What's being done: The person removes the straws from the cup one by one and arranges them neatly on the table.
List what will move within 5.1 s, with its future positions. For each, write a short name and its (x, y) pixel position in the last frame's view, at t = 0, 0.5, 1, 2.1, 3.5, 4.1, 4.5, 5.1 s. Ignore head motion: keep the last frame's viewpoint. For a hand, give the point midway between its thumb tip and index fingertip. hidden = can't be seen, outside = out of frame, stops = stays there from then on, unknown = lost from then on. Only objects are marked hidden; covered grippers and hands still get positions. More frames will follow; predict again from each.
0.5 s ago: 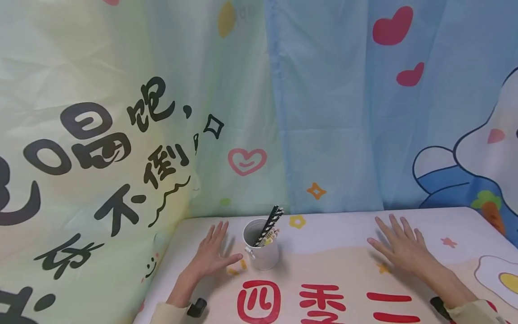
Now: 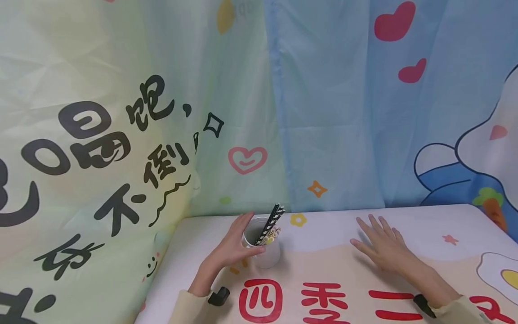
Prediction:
red and white striped straw: hidden hidden hidden hidden (275, 232) (278, 225) (282, 220) (296, 210)
right hand: (357, 229) (339, 234) (325, 234) (289, 235) (280, 231) (286, 221) (292, 216) (306, 208)

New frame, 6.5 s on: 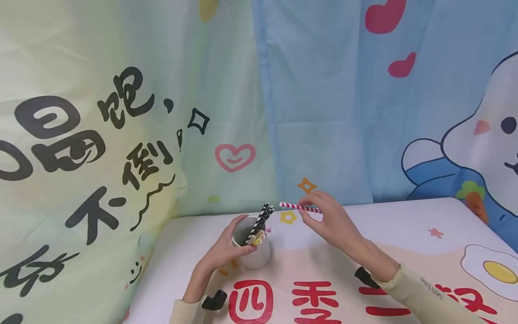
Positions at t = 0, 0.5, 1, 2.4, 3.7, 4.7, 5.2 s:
red and white striped straw: (309, 209) (313, 210) (316, 216) (317, 224) stops
right hand: (304, 209) (305, 211) (308, 216) (308, 223) (307, 221) (291, 237) (276, 235)

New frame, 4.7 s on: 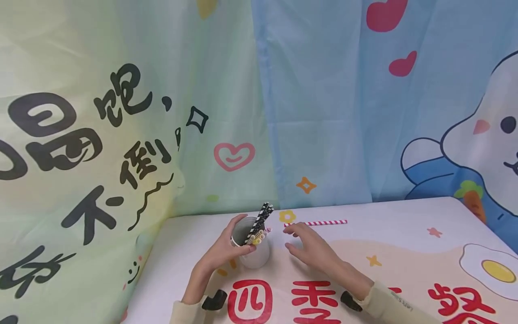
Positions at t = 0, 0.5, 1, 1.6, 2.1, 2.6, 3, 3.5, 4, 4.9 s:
pink and white striped straw: hidden hidden (266, 233) (266, 233) (268, 228) (274, 223) (281, 222) (286, 220) (307, 212) (310, 217)
right hand: (290, 237) (276, 235) (268, 232) (268, 233) (273, 229) (280, 223) (287, 221) (294, 219) (310, 209) (307, 214)

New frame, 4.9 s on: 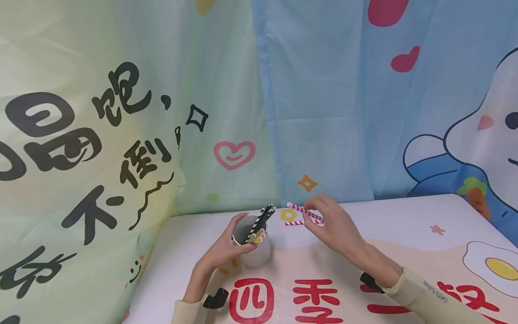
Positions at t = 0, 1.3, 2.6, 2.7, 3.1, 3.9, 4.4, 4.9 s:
pink and white striped straw: (312, 215) (320, 227) stops
right hand: (309, 213) (309, 224) (309, 225) (309, 225) (310, 225) (303, 228) (297, 235) (286, 241)

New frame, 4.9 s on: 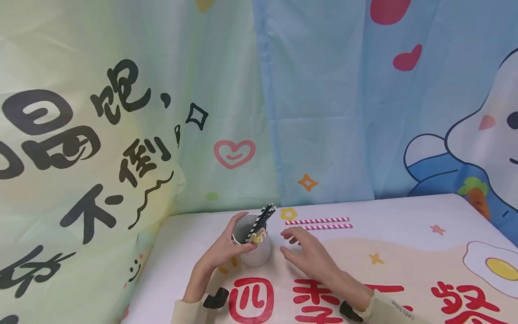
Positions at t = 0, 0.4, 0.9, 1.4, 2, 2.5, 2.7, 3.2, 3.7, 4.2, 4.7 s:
lavender straw: hidden hidden hidden (263, 231) (267, 229) (274, 223) (276, 221) (283, 217) (291, 214) (304, 216) (310, 219)
right hand: (286, 240) (277, 238) (268, 236) (267, 236) (272, 230) (283, 220) (286, 219) (292, 216) (300, 214) (301, 213) (304, 218)

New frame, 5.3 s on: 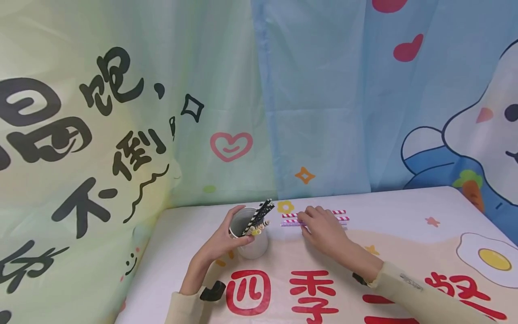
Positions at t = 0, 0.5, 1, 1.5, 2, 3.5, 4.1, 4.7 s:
right hand: (305, 224) (305, 225) (305, 226) (306, 226) (305, 226) (307, 223) (303, 226) (289, 232)

